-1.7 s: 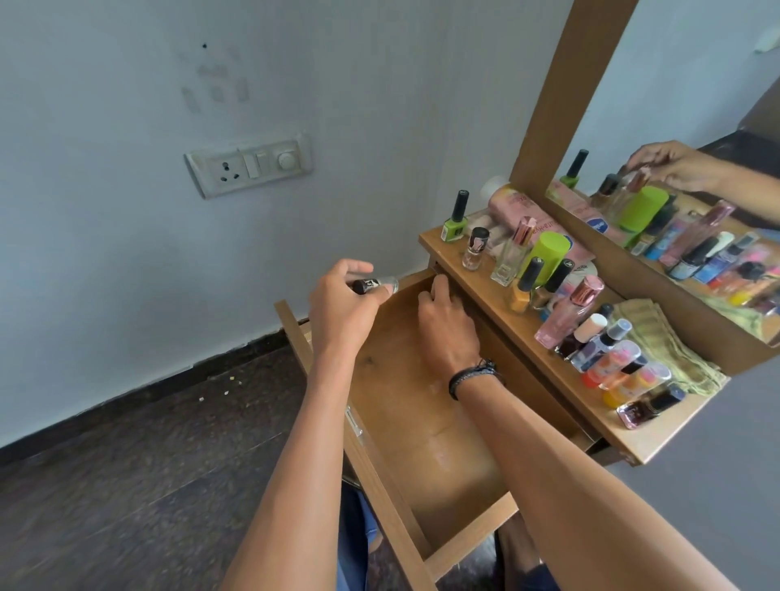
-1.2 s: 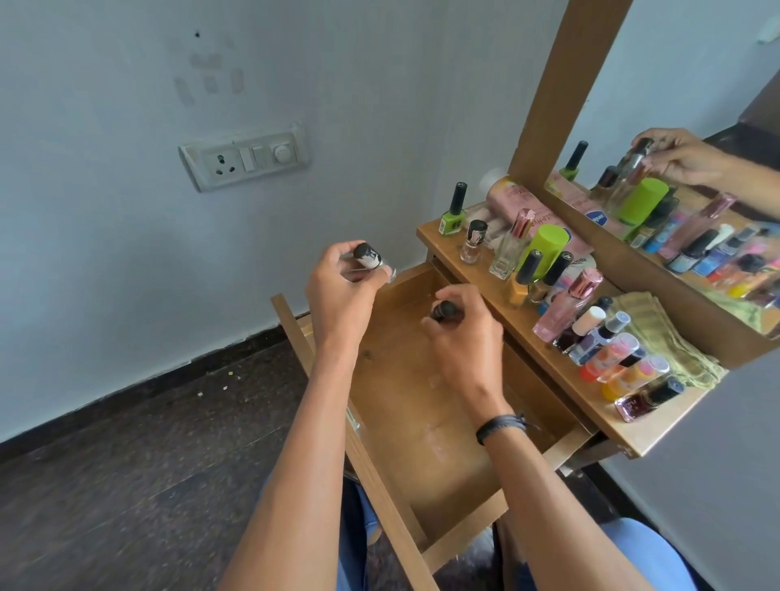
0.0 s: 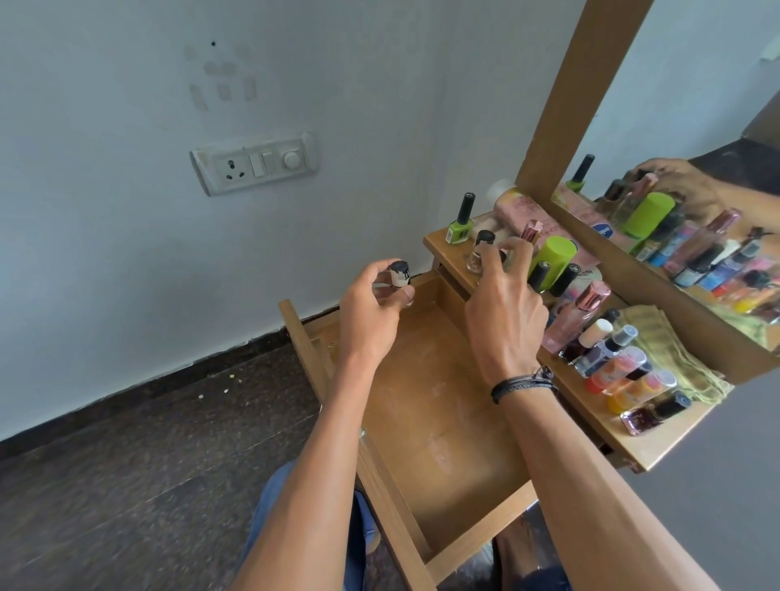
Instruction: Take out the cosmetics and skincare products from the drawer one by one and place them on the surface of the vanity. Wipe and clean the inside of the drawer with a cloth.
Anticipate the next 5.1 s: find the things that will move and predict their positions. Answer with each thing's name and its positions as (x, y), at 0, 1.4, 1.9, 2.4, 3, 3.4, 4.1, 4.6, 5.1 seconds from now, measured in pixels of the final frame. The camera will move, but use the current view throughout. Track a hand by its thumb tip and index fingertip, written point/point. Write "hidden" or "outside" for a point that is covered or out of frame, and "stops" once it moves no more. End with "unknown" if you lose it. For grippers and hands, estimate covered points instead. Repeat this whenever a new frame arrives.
silver nail polish bottle with black cap: (397, 278) (470, 241) stops
green checked cloth: (673, 353) (673, 353) (673, 353) (673, 353) (673, 353) (653, 338) outside (484, 417) (440, 342)
left hand: (408, 287)/(397, 261) (458, 255)/(459, 230) (439, 264)/(444, 243) (399, 377)/(404, 362) (390, 382)/(404, 382) (395, 387)/(407, 387) (385, 377)/(397, 369) (329, 375)/(346, 324) (314, 361)/(325, 319)
right hand: (499, 293)/(486, 252) (454, 401)/(449, 393) (455, 401)/(449, 400) (457, 402)/(451, 406) outside/(768, 506) (661, 380)/(654, 353) outside (514, 419)/(505, 408) (447, 352)/(445, 335)

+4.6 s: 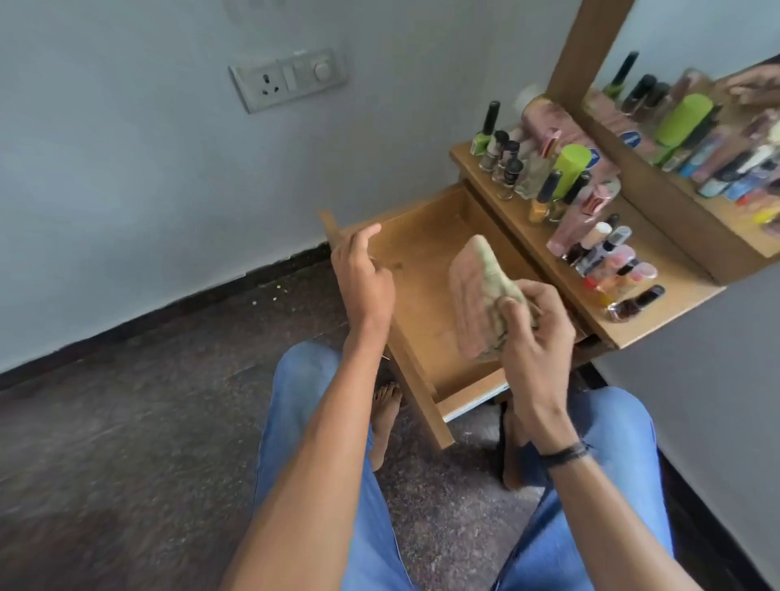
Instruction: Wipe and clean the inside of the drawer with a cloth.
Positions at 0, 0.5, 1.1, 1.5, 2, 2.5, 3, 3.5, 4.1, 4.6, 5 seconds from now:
green checked cloth: (485, 299) (461, 251) (447, 238) (385, 258) (445, 237) (388, 263) (402, 276) (462, 257) (441, 274) (414, 300) (471, 283)
left hand: (363, 271)/(377, 229) (350, 261)/(359, 226) (350, 261)/(353, 225) (348, 258)/(350, 225) (348, 256)/(340, 221) stops
right hand: (509, 300)/(502, 291) (465, 258)/(465, 244) (436, 248)/(435, 223) (379, 278)/(374, 258) (432, 246)/(430, 225) (380, 284)/(371, 257) (402, 298)/(391, 268) (455, 265)/(452, 237) (439, 288)/(427, 259) (420, 320)/(406, 288) (477, 293)/(458, 262)

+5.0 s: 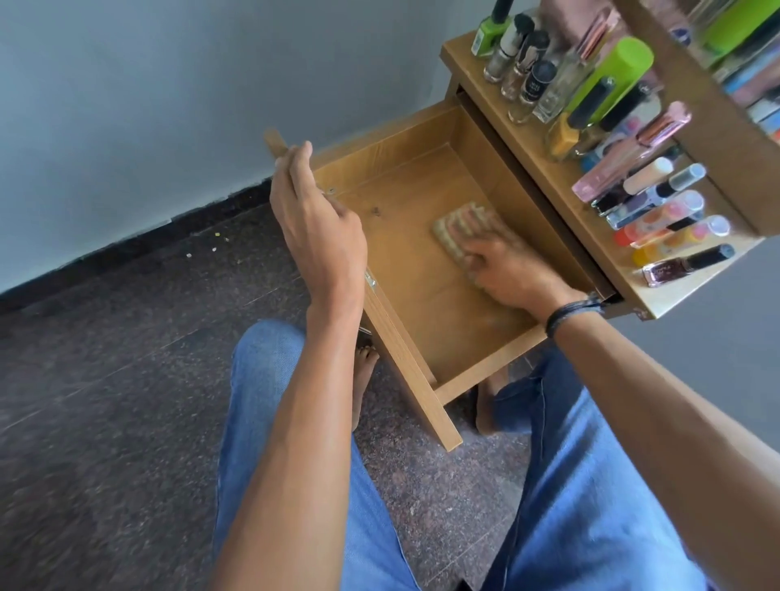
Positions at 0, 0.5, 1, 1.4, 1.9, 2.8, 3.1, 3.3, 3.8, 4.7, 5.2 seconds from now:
green checked cloth: (466, 234) (407, 280) (492, 252) (463, 230) (495, 250) (501, 265) (476, 277) (420, 304) (485, 276) (409, 289) (353, 195)
right hand: (475, 248)/(451, 208) (427, 312)/(390, 274) (507, 267)/(484, 230) (488, 259)/(449, 217) (510, 285)/(488, 234) (527, 286)/(495, 247) (498, 302)/(469, 262) (445, 329)/(408, 298) (522, 298)/(492, 279) (432, 317)/(410, 294) (361, 208)/(361, 201)

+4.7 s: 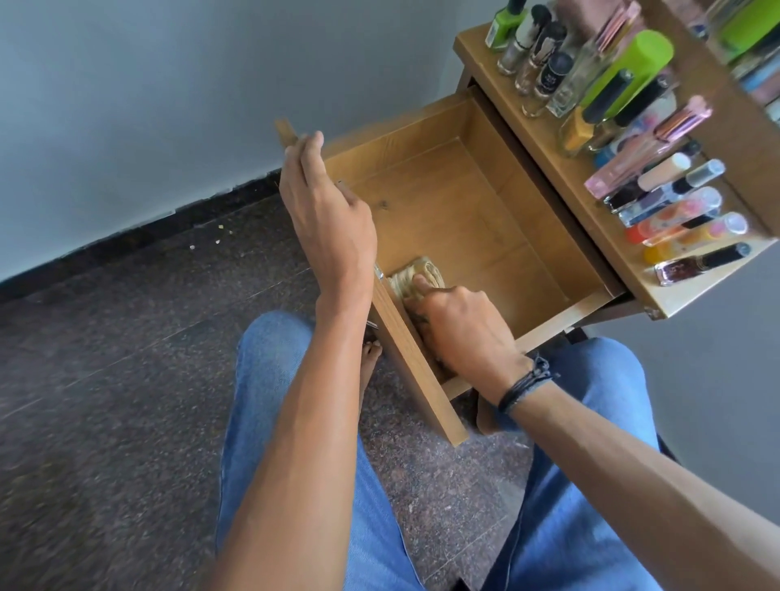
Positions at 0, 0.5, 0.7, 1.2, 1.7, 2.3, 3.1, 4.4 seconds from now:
green checked cloth: (416, 284) (361, 187) (374, 196) (445, 181) (410, 227) (475, 214) (404, 246) (482, 282)
right hand: (438, 312)/(416, 290) (369, 201)/(369, 194) (376, 208)/(392, 200) (443, 199)/(444, 181) (410, 245)/(395, 216) (468, 223)/(460, 198) (397, 263)/(383, 241) (500, 308)/(489, 304)

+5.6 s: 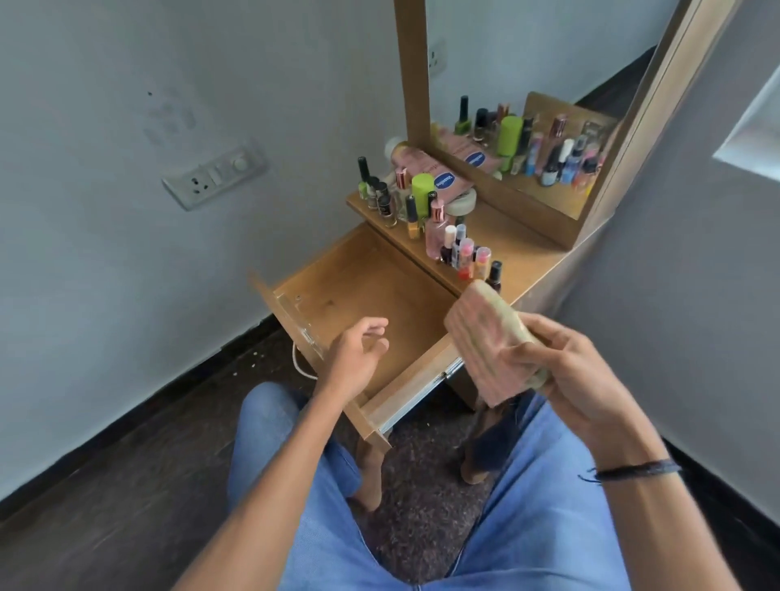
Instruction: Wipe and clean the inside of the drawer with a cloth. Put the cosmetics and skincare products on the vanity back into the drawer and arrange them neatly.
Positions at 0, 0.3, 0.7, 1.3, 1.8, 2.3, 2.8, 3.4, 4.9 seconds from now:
green checked cloth: (490, 342) (565, 274) (509, 224) (510, 244) stops
dark maroon nail polish bottle: (494, 278) (494, 278) (494, 278) (494, 278) (485, 285) (449, 310) (377, 311) (314, 281) (307, 288)
left hand: (384, 341)/(389, 322) (385, 349)/(387, 332) (390, 346)/(378, 324) (393, 345)/(381, 317) (447, 304)/(451, 283) (436, 308)/(437, 287) (380, 317)/(378, 308) (314, 283)/(307, 274) (406, 267)/(406, 257)
right hand: (505, 363)/(493, 323) (572, 295)/(565, 260) (527, 253)/(518, 223) (525, 267)/(514, 246) (474, 293)/(495, 281) (444, 319)/(456, 306) (377, 326)/(384, 311) (388, 337)/(385, 327) (476, 262)/(492, 261)

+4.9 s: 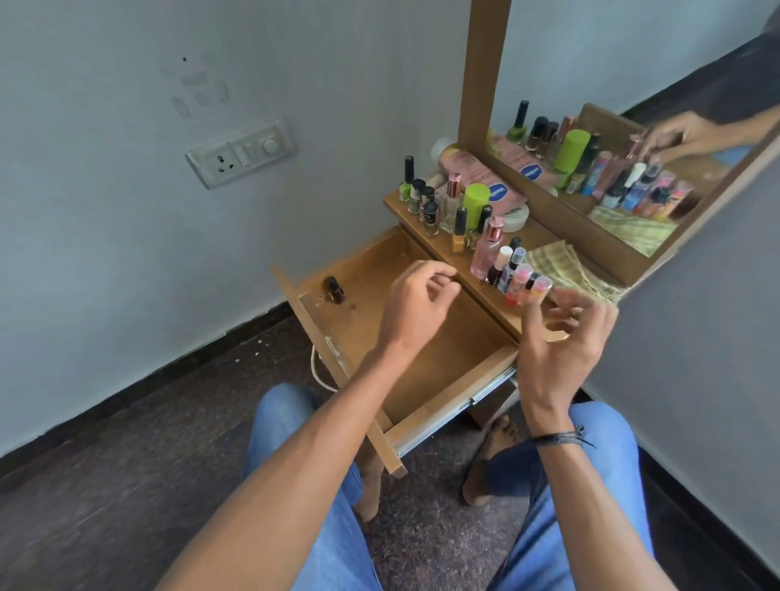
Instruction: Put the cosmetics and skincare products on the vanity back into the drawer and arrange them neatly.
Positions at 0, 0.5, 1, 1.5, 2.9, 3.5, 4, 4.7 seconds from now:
red-pink tube with pink cap: (518, 283) (522, 281) (486, 302) (380, 363) (378, 360) (354, 328) (354, 344) (356, 349)
yellow tube with pale pink cap: (536, 294) (539, 294) (516, 316) (424, 370) (420, 380) (393, 360) (367, 366) (366, 364)
small bottle with slim black cap: (529, 284) (516, 295) (503, 307) (411, 377) (396, 417) (396, 417) hidden hidden
left hand: (451, 285)/(451, 274) (508, 296)/(513, 281) (493, 315)/(492, 300) (386, 365)/(384, 361) (377, 365)/(381, 353) (353, 331)/(356, 329) (345, 339)/(359, 341) (347, 337)/(361, 347)
right hand: (536, 294)/(554, 294) (522, 295)/(541, 268) (499, 319)/(502, 296) (417, 386)/(405, 376) (427, 380)/(407, 375) (392, 364)/(383, 353) (365, 367)/(366, 366) (378, 372)/(368, 364)

